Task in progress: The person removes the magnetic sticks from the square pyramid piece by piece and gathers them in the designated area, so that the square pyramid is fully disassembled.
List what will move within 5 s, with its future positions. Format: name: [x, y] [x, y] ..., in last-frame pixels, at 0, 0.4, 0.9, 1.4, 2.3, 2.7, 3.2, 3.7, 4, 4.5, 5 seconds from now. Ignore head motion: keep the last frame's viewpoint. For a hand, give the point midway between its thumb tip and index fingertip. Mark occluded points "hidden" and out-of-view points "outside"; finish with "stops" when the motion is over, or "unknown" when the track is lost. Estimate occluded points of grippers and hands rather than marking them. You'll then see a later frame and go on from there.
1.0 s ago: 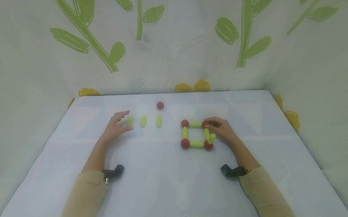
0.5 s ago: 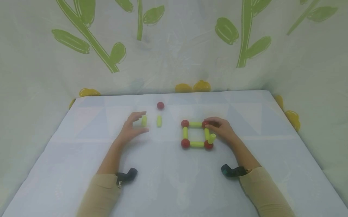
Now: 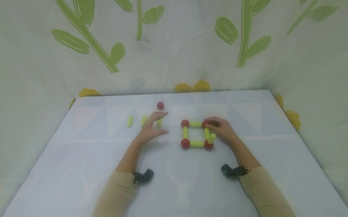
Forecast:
yellow-green magnetic stick: [212, 139] [212, 139] [212, 139] [212, 138] [211, 135] [209, 131] [202, 129] [192, 127] [180, 125] [161, 123] [139, 122]
left hand: [166, 121] [185, 126] [210, 135] [215, 137] [214, 137] [211, 130] [205, 129] [193, 128] [182, 126] [162, 123] [139, 122]

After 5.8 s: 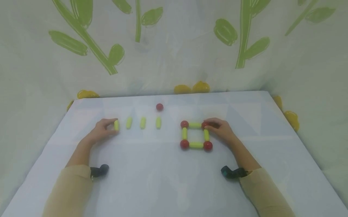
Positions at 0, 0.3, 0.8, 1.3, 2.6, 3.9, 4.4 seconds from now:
red magnetic ball: [184, 145] [184, 145] [184, 145] [184, 145] [184, 145] [183, 145] [181, 138]
left hand: [116, 125] [117, 123] [115, 123] [115, 126] [177, 135] [186, 149] [183, 140]

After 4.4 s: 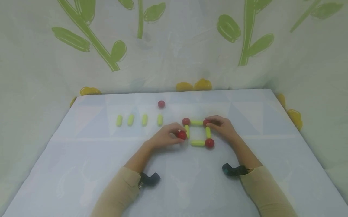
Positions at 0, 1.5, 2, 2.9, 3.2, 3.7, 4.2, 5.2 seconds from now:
red magnetic ball: [182, 136] [146, 101] [147, 105] stops
yellow-green magnetic stick: [187, 131] [187, 131] [187, 131] [187, 131] [187, 131] [187, 131] [188, 131] [179, 139]
left hand: [184, 137] [147, 100] [146, 103] [151, 99] [168, 104] [188, 125] [189, 132] [179, 140]

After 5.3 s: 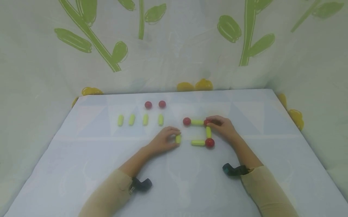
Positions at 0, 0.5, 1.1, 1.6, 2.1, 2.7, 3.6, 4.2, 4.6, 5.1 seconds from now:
yellow-green magnetic stick: [178, 139] [167, 142] [160, 140] stops
red magnetic ball: [187, 122] [187, 122] [187, 122] [187, 122] [187, 122] [186, 122] [185, 119] [179, 113] [169, 110] [153, 108]
left hand: [178, 140] [167, 143] [159, 141] [159, 140] [169, 128] [189, 122] [188, 118] [181, 111] [171, 108] [154, 106]

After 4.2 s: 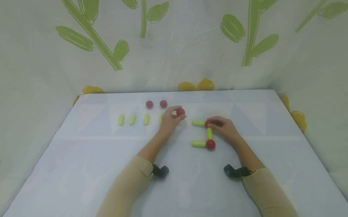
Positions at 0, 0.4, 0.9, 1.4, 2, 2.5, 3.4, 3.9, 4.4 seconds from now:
red magnetic ball: [181, 113] [171, 110] [155, 108] [139, 105] stops
left hand: [182, 111] [173, 108] [156, 105] [140, 102] [133, 102] [135, 102] [144, 108] [172, 121] [201, 140]

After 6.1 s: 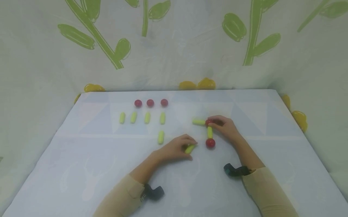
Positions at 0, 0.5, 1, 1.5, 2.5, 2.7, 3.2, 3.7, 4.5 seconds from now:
yellow-green magnetic stick: [190, 149] [195, 151] [192, 149] [181, 143] [149, 136] [146, 136] stops
left hand: [195, 152] [198, 154] [195, 150] [183, 144] [149, 136] [146, 137] [145, 137] [146, 132] [190, 125]

